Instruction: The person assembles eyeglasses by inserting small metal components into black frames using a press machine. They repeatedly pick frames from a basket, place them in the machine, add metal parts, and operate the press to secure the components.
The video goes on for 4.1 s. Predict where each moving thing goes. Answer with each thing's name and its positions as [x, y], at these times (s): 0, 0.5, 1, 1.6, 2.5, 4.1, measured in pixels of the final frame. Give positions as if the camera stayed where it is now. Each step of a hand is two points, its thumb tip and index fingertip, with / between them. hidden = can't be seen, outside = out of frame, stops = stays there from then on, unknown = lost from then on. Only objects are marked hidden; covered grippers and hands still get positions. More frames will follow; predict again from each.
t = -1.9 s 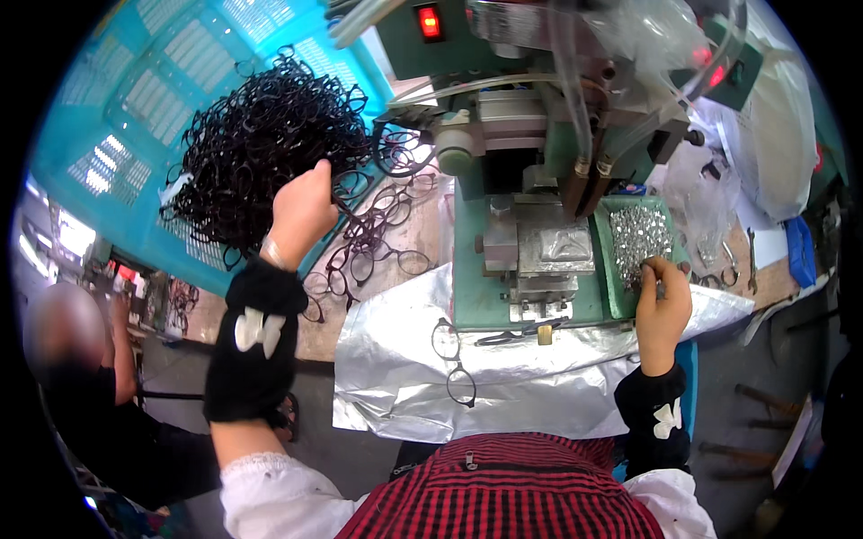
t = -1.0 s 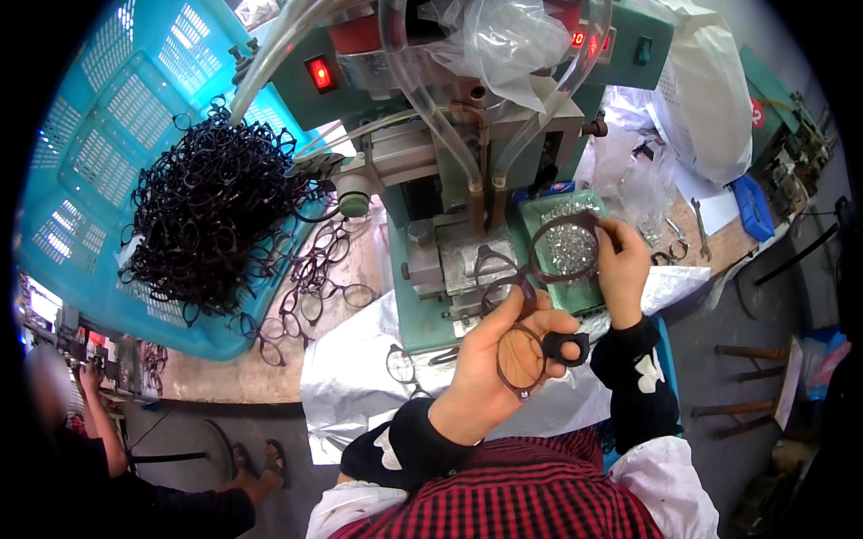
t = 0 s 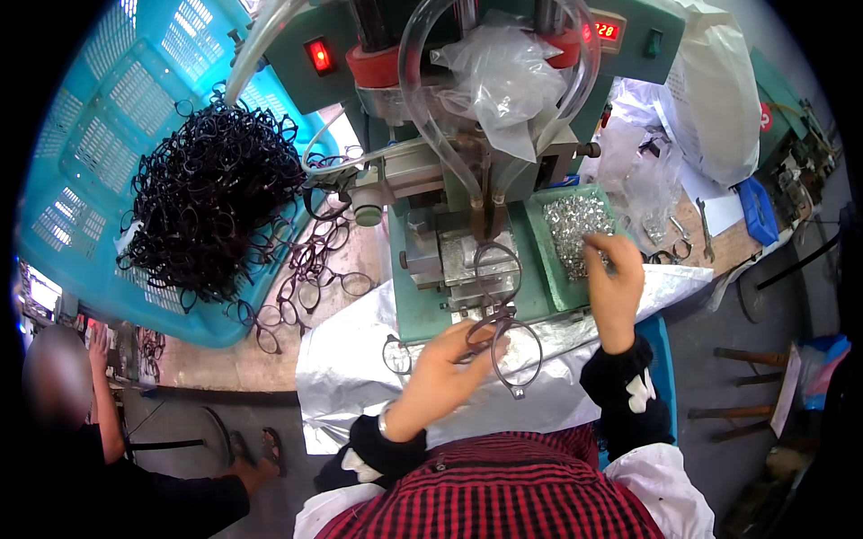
dark eyeglass frame: [507, 318] [507, 318] [511, 315] [574, 393] hidden hidden
dark eyeglass frame: hidden [418, 407] [296, 275] [505, 313] [510, 318] [510, 318]
dark eyeglass frame: hidden hidden hidden hidden [265, 330] [508, 315]
left hand: [499, 352]/[500, 331] [391, 432]/[457, 410] [312, 275]/[292, 248] [497, 329]/[499, 334] [251, 329]/[249, 320] [498, 335]/[497, 338]
right hand: [594, 250]/[593, 241] [519, 233]/[525, 198] [493, 239]/[506, 194] [582, 243]/[586, 231] [586, 241]/[587, 231] [584, 249]/[587, 241]

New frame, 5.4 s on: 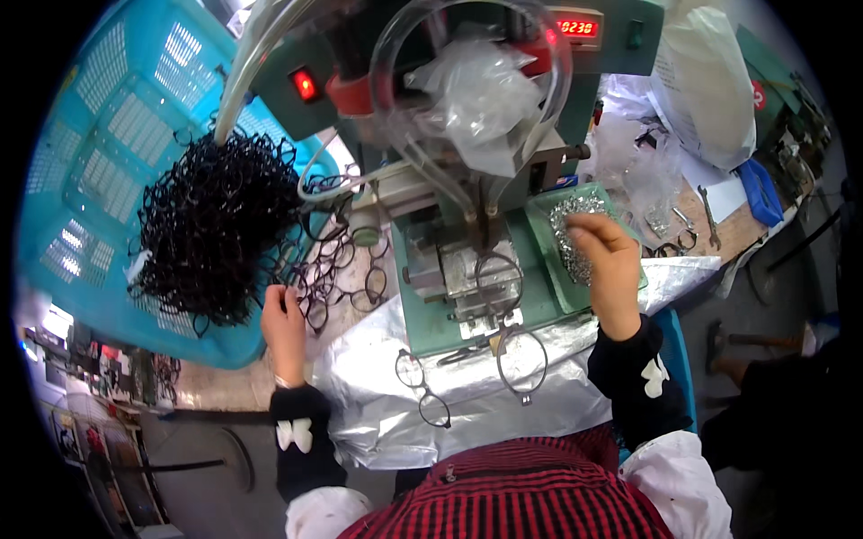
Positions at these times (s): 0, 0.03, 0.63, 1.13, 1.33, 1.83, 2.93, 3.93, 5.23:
dark eyeglass frame: [510, 325] [510, 325] [516, 324] [500, 384] [492, 410] hidden hidden hidden hidden
dark eyeglass frame: [299, 299] [298, 300] [310, 248] [519, 322] [513, 325] [512, 330] [512, 330] [512, 330] hidden
dark eyeglass frame: hidden hidden hidden hidden hidden hidden [357, 319] [493, 328] [507, 328]
left hand: [289, 293]/[288, 299] [290, 288]/[289, 294] [301, 258]/[290, 236] [500, 337]/[510, 334] [500, 336]/[504, 335] [229, 366]/[223, 349] [351, 307]/[368, 305] [492, 299]/[523, 317] [320, 275]/[322, 276]
right hand: [580, 239]/[575, 224] [565, 241]/[560, 223] [495, 247]/[507, 196] [615, 221]/[620, 199] [576, 246]/[575, 232] [585, 234]/[588, 229] [506, 245]/[516, 206] [533, 256]/[529, 250] [571, 235]/[569, 223]

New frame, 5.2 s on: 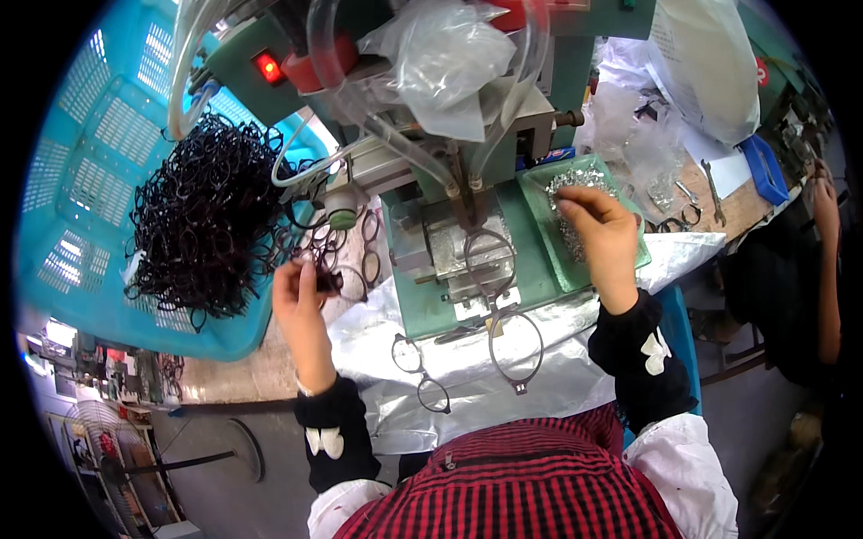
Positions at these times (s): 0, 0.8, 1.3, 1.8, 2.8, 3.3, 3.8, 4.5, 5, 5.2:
dark eyeglass frame: [326, 278] [332, 252] [503, 305] [505, 308] [505, 308] [505, 308] hidden hidden hidden hidden
dark eyeglass frame: hidden hidden hidden hidden [344, 288] [405, 262] [505, 306] stops
dark eyeglass frame: hidden hidden hidden hidden hidden hidden [315, 312] [315, 307] [329, 281] [339, 291]
left hand: [307, 264]/[310, 265] [339, 276]/[331, 255] [485, 329]/[497, 321] [300, 262]/[295, 254] [328, 280]/[324, 277] [410, 311]/[407, 307] [488, 330]/[497, 324] [313, 315]/[306, 304] [324, 273]/[324, 268] [336, 290]/[341, 291]
right hand: [566, 209]/[563, 196] [512, 248]/[508, 180] [554, 193]/[557, 187] [598, 194]/[594, 183] [492, 223]/[502, 188] [528, 233]/[525, 201] [570, 210]/[572, 198] [586, 177]/[582, 166] [535, 221]/[532, 194] [495, 222]/[503, 184]

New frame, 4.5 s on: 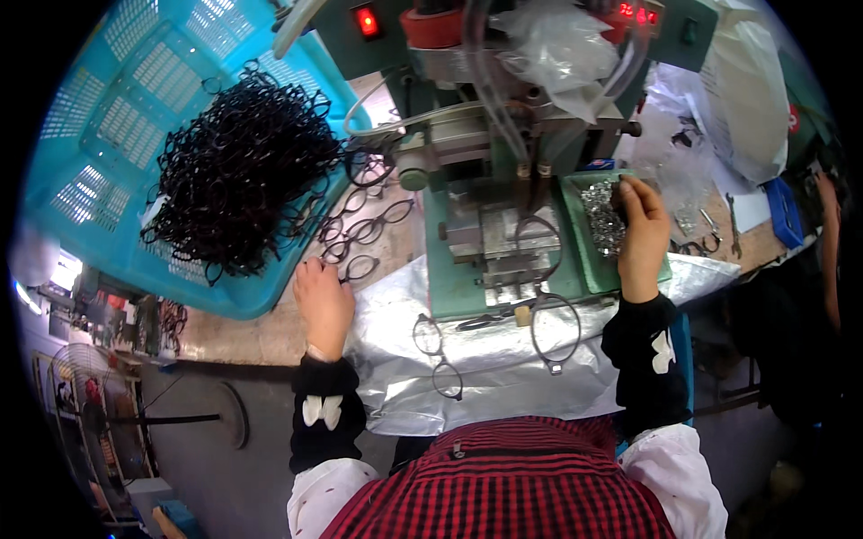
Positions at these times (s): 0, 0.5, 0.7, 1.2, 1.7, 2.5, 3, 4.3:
dark eyeglass frame: [340, 276] [364, 251] [371, 263] [498, 342] [554, 283] [548, 290] [688, 185] [669, 206]
dark eyeglass frame: hidden hidden hidden hidden hidden hidden [307, 244] [548, 290]
left hand: [337, 284]/[332, 272] [362, 242]/[361, 237] [369, 261]/[373, 263] [474, 296]/[498, 292] [542, 262]/[561, 284] [537, 263]/[567, 298] [309, 254]/[310, 248] [537, 294]/[558, 305]
right hand: [625, 192]/[623, 181] [581, 221]/[582, 196] [545, 216]/[557, 182] [548, 238]/[558, 186] [623, 223]/[625, 216] [645, 218]/[645, 206] [691, 223]/[691, 215] [605, 218]/[602, 205]

